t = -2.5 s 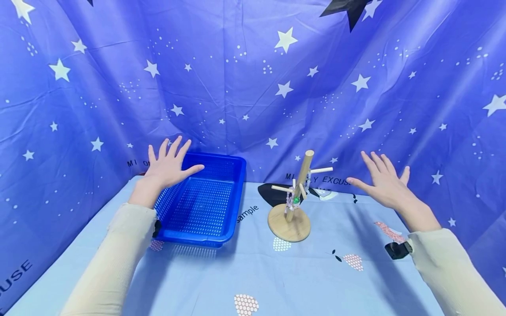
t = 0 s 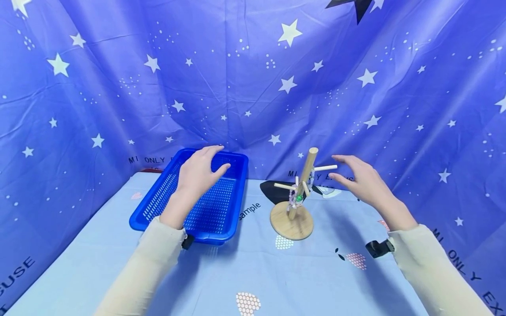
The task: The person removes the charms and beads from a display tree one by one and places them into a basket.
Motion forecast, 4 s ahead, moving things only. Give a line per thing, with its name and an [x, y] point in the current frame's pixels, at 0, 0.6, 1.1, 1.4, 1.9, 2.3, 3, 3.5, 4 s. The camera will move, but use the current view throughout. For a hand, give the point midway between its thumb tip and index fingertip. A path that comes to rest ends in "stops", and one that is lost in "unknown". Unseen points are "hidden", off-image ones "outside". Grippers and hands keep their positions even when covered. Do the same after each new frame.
left hand: [229, 156] [239, 165] [252, 173] [261, 179] [274, 189] [281, 195] [291, 202] [295, 205] [296, 207]

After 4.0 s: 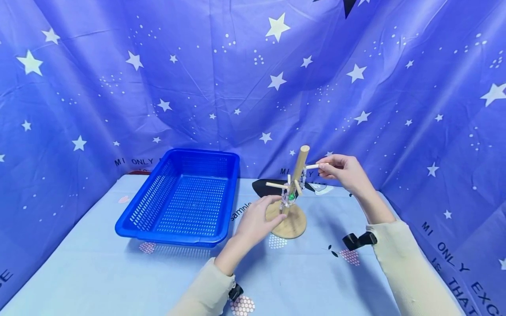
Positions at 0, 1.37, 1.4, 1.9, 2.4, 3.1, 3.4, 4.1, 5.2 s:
pale pink bead bracelet: [285, 196] [285, 196] [285, 196] [286, 195] [285, 195] [283, 193] [278, 190] [268, 184] [258, 181]
left hand: [288, 207] [293, 206] [292, 206] [292, 206] [289, 203] [284, 198] [280, 194] [272, 188] [261, 182]

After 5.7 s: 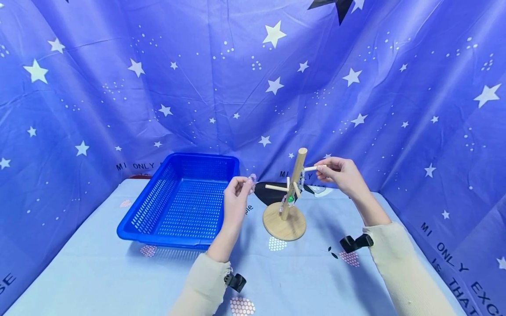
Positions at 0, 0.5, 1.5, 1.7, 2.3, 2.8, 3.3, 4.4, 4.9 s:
pale pink bead bracelet: [252, 182] [247, 178] [225, 157] [218, 150] [209, 148] [210, 163] [215, 186] [217, 197] [217, 197]
left hand: [254, 181] [248, 177] [222, 151] [216, 144] [207, 143] [208, 158] [217, 181] [215, 176] [221, 164]

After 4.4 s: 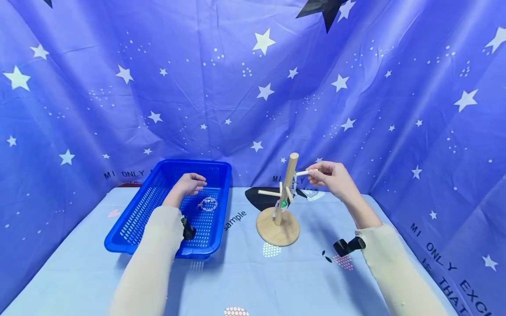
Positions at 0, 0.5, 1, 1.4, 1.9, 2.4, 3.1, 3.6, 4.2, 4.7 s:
left hand: [207, 182] [213, 169] [221, 162] [229, 164] [245, 173] [266, 188] [282, 202] [285, 205] stops

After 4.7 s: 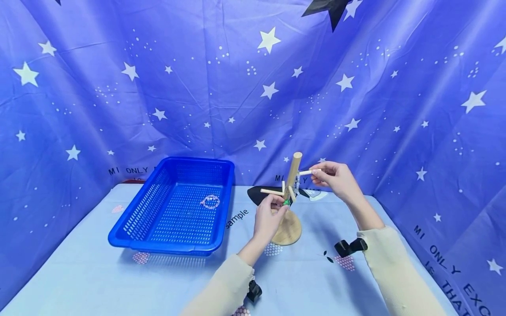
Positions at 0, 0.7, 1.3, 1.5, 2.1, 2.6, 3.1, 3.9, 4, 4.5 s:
green and white charm: [287, 204] [287, 207] [286, 209] [285, 209] [286, 213] [286, 213] [287, 216] [282, 217] [280, 216] [267, 208]
left hand: [290, 205] [294, 200] [292, 198] [293, 198] [294, 201] [294, 202] [295, 204] [290, 204] [288, 203] [274, 191]

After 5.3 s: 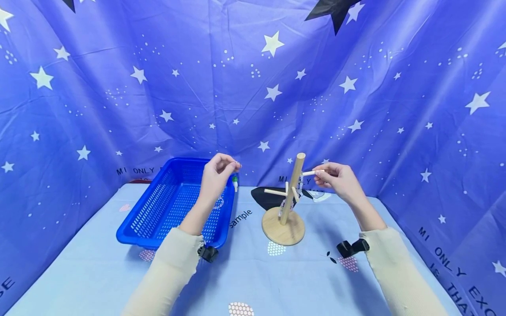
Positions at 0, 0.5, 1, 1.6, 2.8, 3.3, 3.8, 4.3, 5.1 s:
green and white charm: [235, 182] [214, 175] [203, 173] [205, 186] [202, 198] stops
left hand: [238, 163] [216, 156] [204, 155] [208, 172] [200, 176] [205, 167] [211, 160] [218, 159] [234, 166]

